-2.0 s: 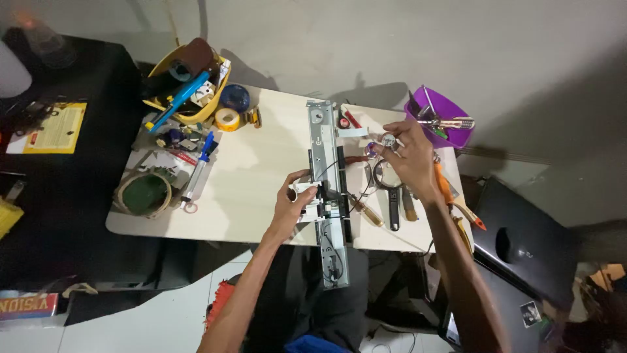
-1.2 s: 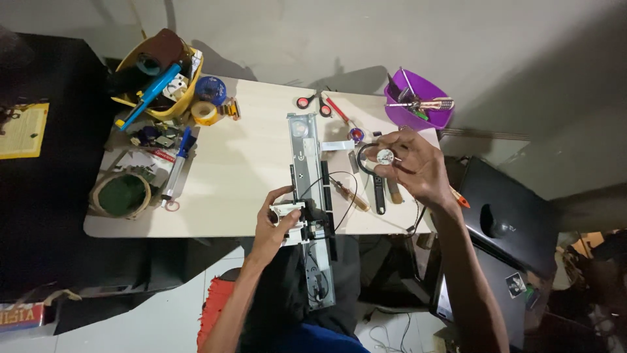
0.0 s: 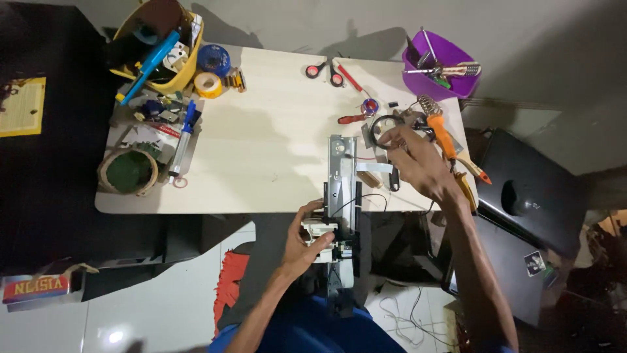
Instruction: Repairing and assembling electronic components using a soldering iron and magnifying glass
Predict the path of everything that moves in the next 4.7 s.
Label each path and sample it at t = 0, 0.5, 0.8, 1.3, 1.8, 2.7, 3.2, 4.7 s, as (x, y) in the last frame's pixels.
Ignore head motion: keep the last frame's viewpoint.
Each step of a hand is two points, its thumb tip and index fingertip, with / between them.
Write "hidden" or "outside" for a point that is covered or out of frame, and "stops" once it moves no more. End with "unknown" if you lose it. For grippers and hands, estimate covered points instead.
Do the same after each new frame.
right hand: (390, 151)/(379, 141) (388, 147)/(382, 157) (390, 146)/(384, 154) (388, 146)/(383, 152) (387, 141)/(381, 150) (378, 151)/(374, 159) (376, 155)/(374, 164) (388, 166)/(368, 149)

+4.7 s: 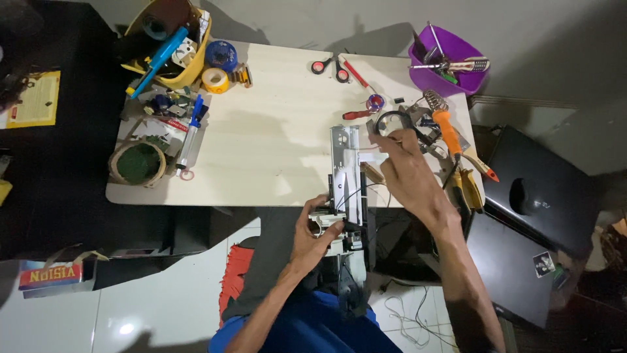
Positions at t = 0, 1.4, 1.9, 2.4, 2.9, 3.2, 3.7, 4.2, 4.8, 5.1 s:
small silver motor with wires: hidden (402, 134) (377, 139) (361, 138) (361, 134) stops
left hand: (340, 222)/(325, 198) (342, 218)/(324, 191) (345, 217)/(327, 191) (348, 219)/(329, 194) (356, 218)/(334, 189) (364, 219)/(340, 190) (356, 222)/(332, 194) stops
right hand: (391, 160)/(372, 143) (388, 134)/(391, 121) (368, 139)/(367, 132) (357, 144)/(357, 135) (364, 141)/(359, 130) (364, 138)/(365, 132) (361, 138)/(366, 127) (363, 140)/(372, 116) (359, 141)/(363, 122) (363, 137)/(364, 126)

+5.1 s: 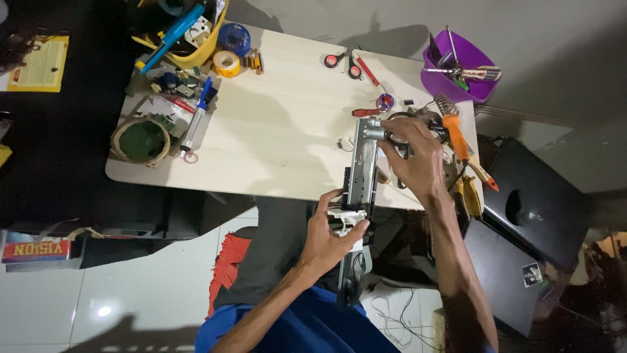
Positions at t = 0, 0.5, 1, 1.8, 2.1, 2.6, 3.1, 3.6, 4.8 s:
long metal printer carriage assembly: (358, 211) (359, 216) (357, 210) (345, 180) (345, 187) (346, 198) (348, 198) (352, 204) (350, 211)
small silver motor with wires: (375, 133) (373, 135) (365, 128) (354, 101) (358, 102) (405, 112) (444, 107) (444, 126) (384, 155)
left hand: (366, 221)/(342, 190) (369, 222)/(347, 195) (356, 207)/(338, 188) (340, 173)/(329, 165) (351, 183)/(330, 164) (351, 196)/(328, 175) (358, 200)/(334, 171) (358, 211)/(338, 182) (353, 224)/(332, 196)
right hand: (379, 139)/(383, 128) (376, 143)/(386, 121) (363, 133)/(365, 121) (347, 105)/(367, 125) (362, 110)/(360, 93) (411, 116)/(416, 107) (454, 115)/(453, 98) (459, 121)/(448, 103) (368, 144)/(370, 143)

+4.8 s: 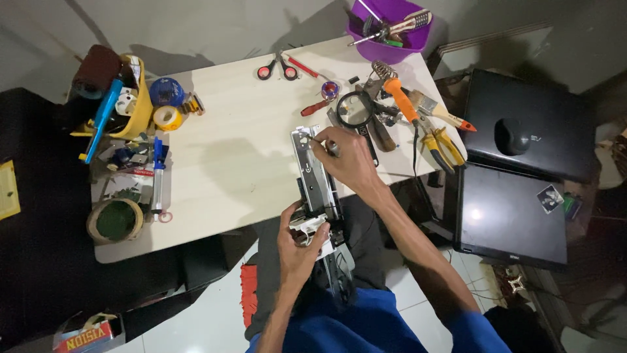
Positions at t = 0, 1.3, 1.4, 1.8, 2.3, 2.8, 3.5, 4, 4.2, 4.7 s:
long metal printer carriage assembly: (324, 212) (304, 218) (305, 218) (306, 221) (310, 226) (319, 231) stops
small silver motor with wires: (333, 148) (351, 143) (349, 134) (340, 147) (317, 130) (307, 143) (316, 148) stops
left hand: (330, 224)/(304, 203) (299, 230)/(282, 204) (298, 230)/(283, 204) (295, 230)/(281, 203) (297, 241)/(285, 204) (301, 247)/(294, 211) (308, 248)/(299, 213) (308, 252)/(300, 217) stops
right hand: (313, 144)/(315, 142) (356, 124)/(332, 122) (356, 126)/(334, 120) (340, 152)/(339, 134) (319, 146)/(318, 119) (313, 148)/(313, 138) (320, 154)/(319, 134) (320, 158)/(319, 138) (317, 151)/(310, 133) (323, 151)/(312, 142)

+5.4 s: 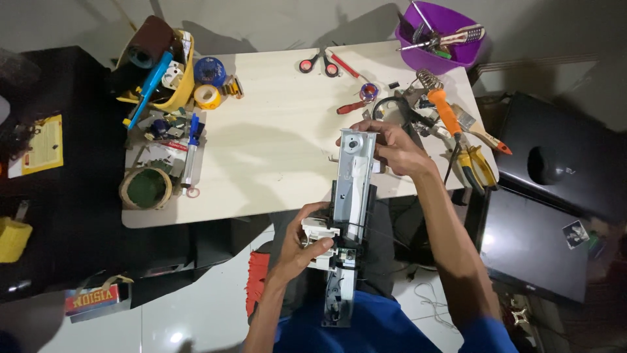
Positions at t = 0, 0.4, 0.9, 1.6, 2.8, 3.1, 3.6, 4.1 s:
long metal printer carriage assembly: (348, 227) (344, 226) (342, 230) (343, 228) (341, 224) (340, 226) (336, 230) (319, 231)
small silver motor with wires: (353, 144) (345, 140) (343, 143) (346, 143) (339, 136) (336, 134) stops
left hand: (333, 241)/(328, 206) (330, 238)/(325, 204) (327, 237)/(323, 204) (332, 241)/(326, 206) (328, 227)/(323, 196) (325, 217)/(322, 190) (310, 216)/(320, 194) (282, 206)/(301, 203)
right hand: (364, 145)/(355, 134) (356, 147)/(346, 136) (353, 147)/(345, 138) (358, 150)/(343, 138) (354, 132)/(345, 130) (346, 131)/(353, 139) (346, 126)/(346, 126) (336, 147)/(328, 125)

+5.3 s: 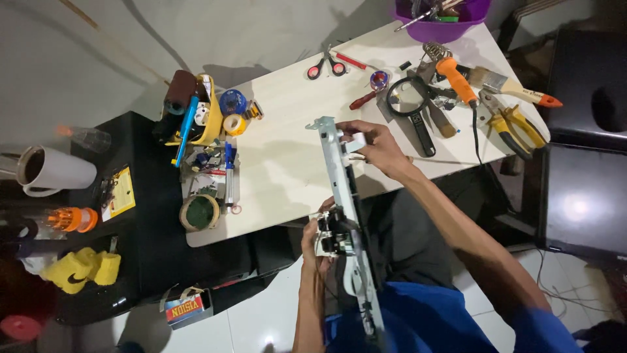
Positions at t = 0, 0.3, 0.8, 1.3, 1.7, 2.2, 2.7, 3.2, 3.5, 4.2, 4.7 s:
long metal printer carriage assembly: (351, 227) (364, 221) stops
left hand: (315, 206)/(328, 201) (335, 218)/(341, 190) (347, 219)/(344, 193) stops
right hand: (342, 137)/(337, 126) (349, 137)/(343, 127) (357, 138)/(350, 126) (366, 138)/(359, 123) (364, 145)/(359, 130) (361, 143)/(360, 129) (388, 145)/(365, 127) (385, 146)/(364, 125) (371, 148)/(361, 125) (368, 146)/(361, 128) (370, 144)/(356, 129)

